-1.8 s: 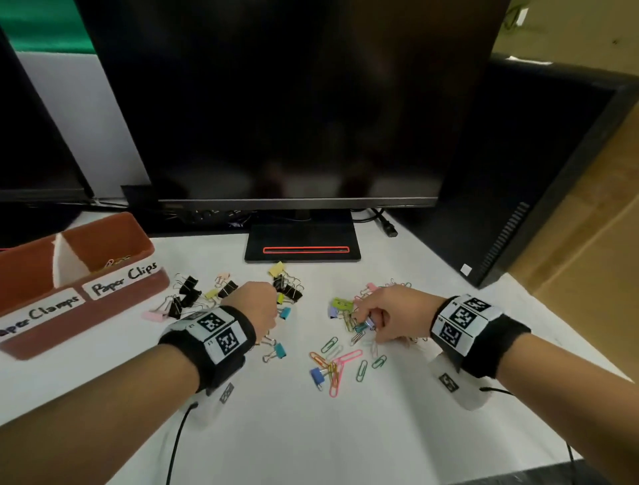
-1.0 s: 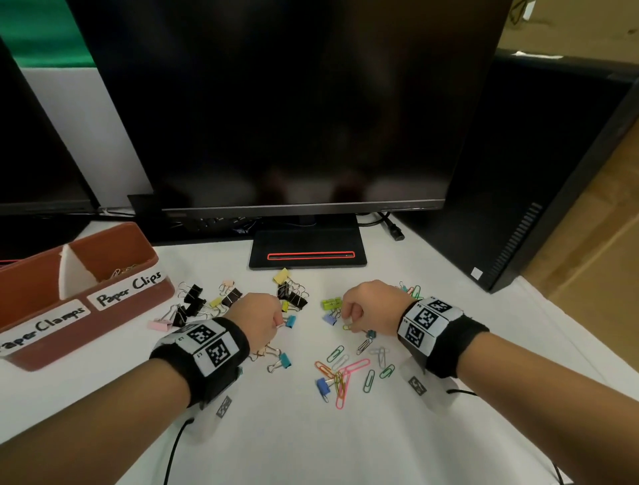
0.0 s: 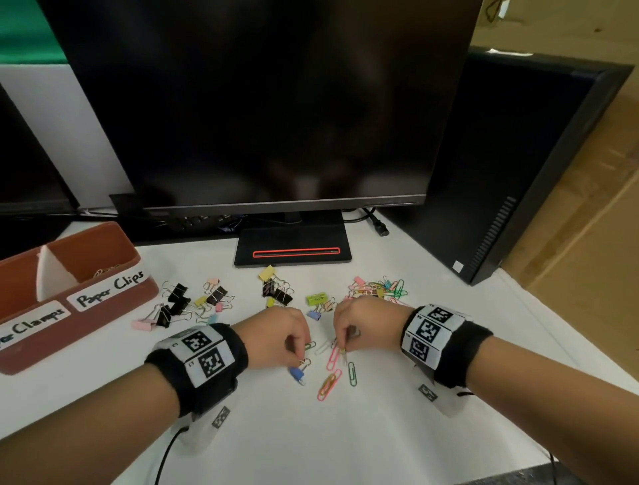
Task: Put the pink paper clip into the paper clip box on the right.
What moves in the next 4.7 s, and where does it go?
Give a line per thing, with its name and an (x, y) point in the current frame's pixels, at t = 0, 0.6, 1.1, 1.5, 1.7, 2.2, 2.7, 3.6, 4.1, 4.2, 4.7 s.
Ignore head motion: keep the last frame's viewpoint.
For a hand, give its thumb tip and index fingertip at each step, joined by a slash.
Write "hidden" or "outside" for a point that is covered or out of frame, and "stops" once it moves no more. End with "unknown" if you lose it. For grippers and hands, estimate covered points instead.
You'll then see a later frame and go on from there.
pink paper clip: (333, 357) (317, 355) (319, 348) (305, 364) (305, 364) (305, 364) (305, 364) (311, 357) (334, 385) (330, 375) (314, 362)
green paper clip: (310, 345) (306, 357) (306, 352) (306, 351) (304, 349) (222, 283) hidden hidden hidden hidden hidden
dark green paper clip: (352, 374) (352, 374) (352, 374) (352, 374) (352, 374) (352, 374) (352, 374) (352, 374) (351, 378) (348, 383) (334, 371)
left hand: (302, 358)/(305, 359) (304, 348)/(306, 350) (304, 345)/(306, 342) (303, 344)/(304, 344) (302, 347)/(306, 339) (220, 284)/(222, 284) (71, 259)/(80, 242) (308, 348)/(306, 350) (333, 380)/(325, 380) (324, 364)/(319, 362) (310, 355)/(312, 354)
right hand: (346, 345)/(340, 347) (327, 349)/(318, 339) (328, 346)/(327, 340) (331, 347)/(325, 338) (331, 342)/(327, 338) (240, 278)/(242, 275) (71, 256)/(82, 245) (350, 346)/(343, 341) (350, 372)/(343, 372) (345, 382)/(340, 379) (335, 370)/(326, 371)

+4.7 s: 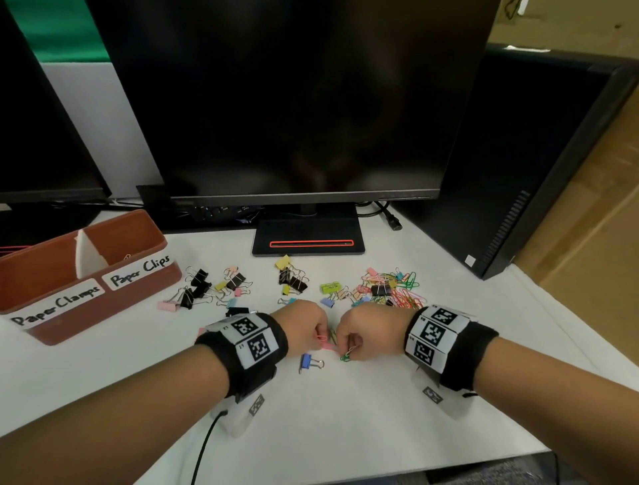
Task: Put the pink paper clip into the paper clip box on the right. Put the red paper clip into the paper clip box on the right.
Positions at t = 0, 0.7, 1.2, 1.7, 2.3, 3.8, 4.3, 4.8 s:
pink paper clip: (327, 346) (301, 357) (302, 348) (304, 333) (145, 243) hidden hidden hidden
blue binder clip: (308, 361) (306, 348) (304, 340) (321, 321) hidden hidden hidden hidden
dark green paper clip: (346, 355) (337, 337) (339, 337) (339, 336) (238, 253) hidden hidden hidden
bunch of red and pink paper clips: hidden hidden hidden hidden hidden hidden (389, 313) (376, 297)
large black binder clip: hidden hidden hidden hidden hidden (374, 294) (365, 300) (366, 308)
left hand: (323, 338)/(325, 337) (301, 357)/(299, 354) (302, 348)/(297, 331) (299, 330)/(294, 329) (141, 251)/(133, 255) (349, 330)/(365, 299) (355, 282)/(376, 262) (340, 296)/(347, 286)
right hand: (348, 352)/(339, 353) (339, 331)/(326, 328) (339, 331)/(336, 332) (342, 333)/(337, 332) (237, 252)/(235, 248) (379, 300)/(366, 286) (390, 321)/(402, 284) (387, 308)/(379, 289)

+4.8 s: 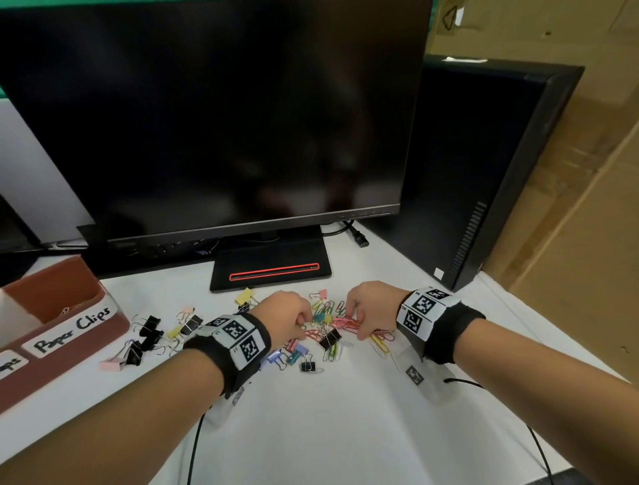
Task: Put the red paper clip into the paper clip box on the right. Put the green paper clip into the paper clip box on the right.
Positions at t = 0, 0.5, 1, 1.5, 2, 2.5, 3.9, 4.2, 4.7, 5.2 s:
bunch of red and pink paper clips: (345, 324) (342, 316) (344, 309) (337, 301) (108, 239) (38, 278) (82, 297) stops
red paper clip: hidden (308, 339) (315, 337) (304, 328) (33, 266) hidden hidden hidden hidden hidden
left hand: (305, 329)/(313, 316) (299, 318)/(302, 319) (312, 329)/(318, 328) (299, 321)/(302, 324) (39, 260)/(31, 264) (24, 280)/(40, 277) (295, 302)/(300, 291) (296, 306)/(304, 289) (290, 312)/(288, 307) (288, 324)/(286, 315)
right hand: (357, 337)/(348, 316) (351, 322)/(344, 312) (352, 313)/(341, 302) (345, 297)/(335, 289) (110, 235)/(99, 226) (41, 275)/(53, 267) (337, 324)/(333, 308) (339, 315)/(334, 310) (340, 317)/(335, 313) (320, 309)/(310, 303)

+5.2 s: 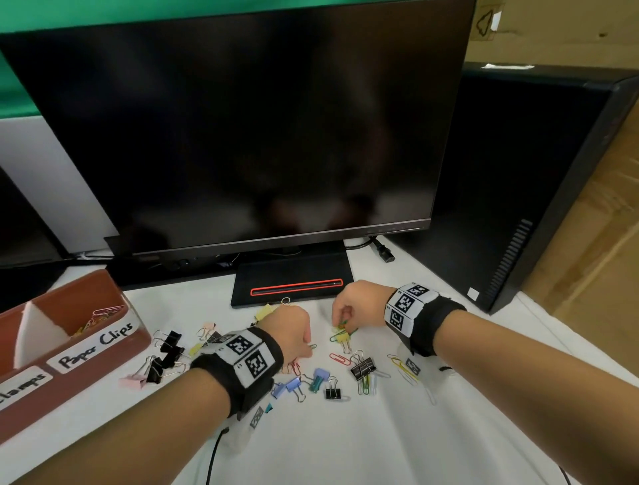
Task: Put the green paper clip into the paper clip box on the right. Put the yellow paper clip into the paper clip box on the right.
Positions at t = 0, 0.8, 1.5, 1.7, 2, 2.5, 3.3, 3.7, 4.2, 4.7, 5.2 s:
red paper clip: (339, 359) (339, 359) (344, 355) (338, 350) (327, 348) (326, 348) hidden hidden hidden hidden hidden
bunch of green and red paper clips: (341, 331) (360, 322) (368, 336) (365, 332) (358, 338) (360, 338) hidden hidden hidden hidden hidden
left hand: (312, 345)/(309, 335) (319, 333)/(323, 333) (342, 347)/(341, 344) (336, 344)/(337, 341) (326, 339)/(326, 334) (323, 339)/(327, 336) (53, 308)/(62, 288) (237, 331)/(252, 319) (297, 351)/(307, 345) (305, 360)/(308, 364) (300, 362)/(297, 360)
right hand: (345, 330)/(334, 323) (358, 315)/(355, 312) (370, 332)/(362, 331) (365, 329)/(358, 328) (360, 343)/(349, 340) (359, 341)/(357, 340) (55, 304)/(67, 293) (294, 292)/(282, 296) (374, 332)/(358, 330) (379, 343)/(369, 326) (404, 390)/(403, 367)

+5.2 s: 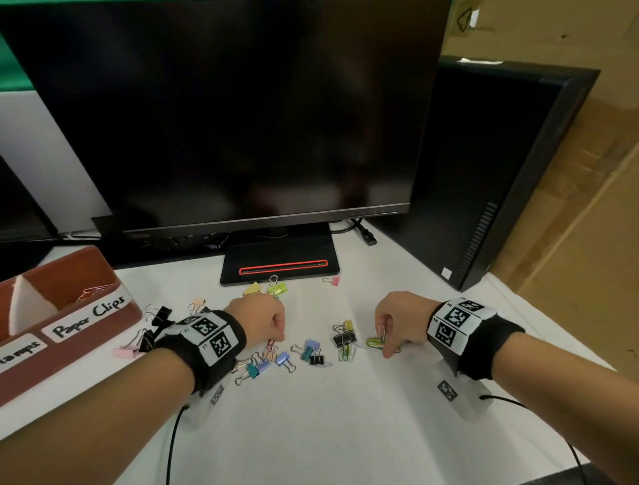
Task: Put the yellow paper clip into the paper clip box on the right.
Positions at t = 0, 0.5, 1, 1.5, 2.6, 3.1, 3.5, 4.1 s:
bunch of yellow and green paper clips: (377, 342) (365, 337) (360, 327) (398, 331) (399, 354) (376, 352) (349, 339) (337, 339)
yellow paper clip: (344, 352) (344, 352) (344, 352) (344, 352) (343, 348) (320, 338) (302, 333) (300, 328)
large black binder clip: (344, 338) (344, 338) (344, 338) (344, 338) hidden (328, 322) stops
left hand: (286, 333)/(283, 331) (277, 339)/(274, 329) (274, 328)/(273, 333) (331, 365)/(332, 349) (343, 341)/(345, 338) (318, 331)/(317, 330) (292, 315)/(294, 313) (301, 327)/(300, 316)
right hand: (381, 356)/(380, 336) (367, 339)/(366, 330) (361, 331)/(358, 325) (399, 338)/(395, 329) (404, 359)/(395, 348) (380, 352)/(374, 345) (351, 343)/(355, 339) (341, 343)/(342, 334)

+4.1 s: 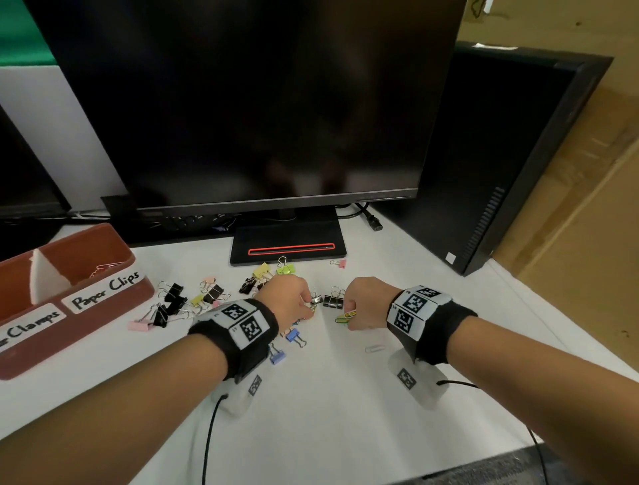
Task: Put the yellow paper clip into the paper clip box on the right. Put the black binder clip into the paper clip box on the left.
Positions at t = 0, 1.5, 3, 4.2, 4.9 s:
bunch of yellow and green paper clips: (344, 318) (338, 343) hidden hidden hidden
large black binder clip: (333, 301) (317, 317) stops
left hand: (311, 305)/(309, 295) (284, 268)/(285, 273) (269, 345)/(273, 315) (270, 317)/(279, 299) (188, 330)/(192, 295)
right hand: (349, 321)/(350, 313) (339, 343)/(335, 341) (309, 340)/(302, 328) (313, 275)/(313, 279) (259, 287)/(263, 288)

